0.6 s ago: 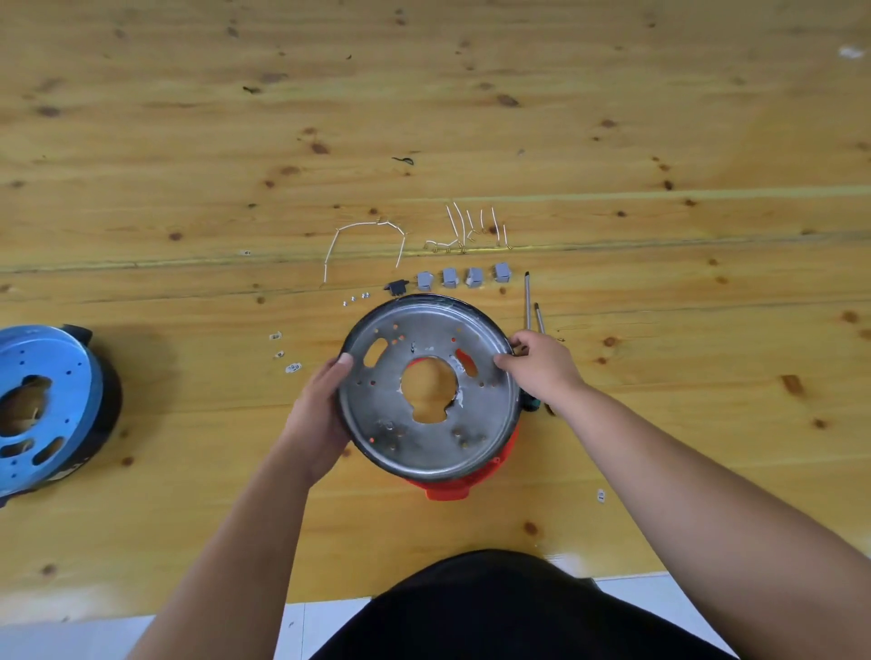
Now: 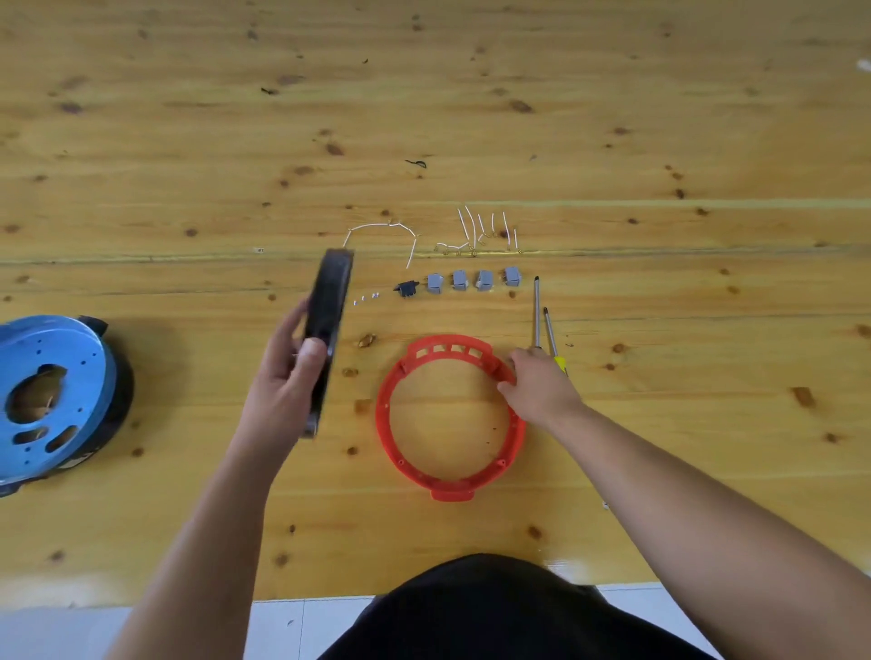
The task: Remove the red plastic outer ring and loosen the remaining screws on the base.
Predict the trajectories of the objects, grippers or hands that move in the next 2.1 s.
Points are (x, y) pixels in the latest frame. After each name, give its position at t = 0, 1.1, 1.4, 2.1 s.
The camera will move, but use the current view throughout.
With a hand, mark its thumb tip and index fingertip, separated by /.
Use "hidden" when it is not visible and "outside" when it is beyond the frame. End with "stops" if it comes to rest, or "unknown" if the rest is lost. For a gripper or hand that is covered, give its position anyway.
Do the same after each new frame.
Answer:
round gray metal base plate with black rim: (325, 340) (325, 397) stops
red plastic outer ring: (450, 415) (474, 412) stops
left hand: (314, 340)/(309, 301) (388, 440)/(347, 382) stops
right hand: (502, 380)/(508, 361) (544, 376)/(533, 377) (549, 374)/(536, 372) (513, 344)/(520, 329)

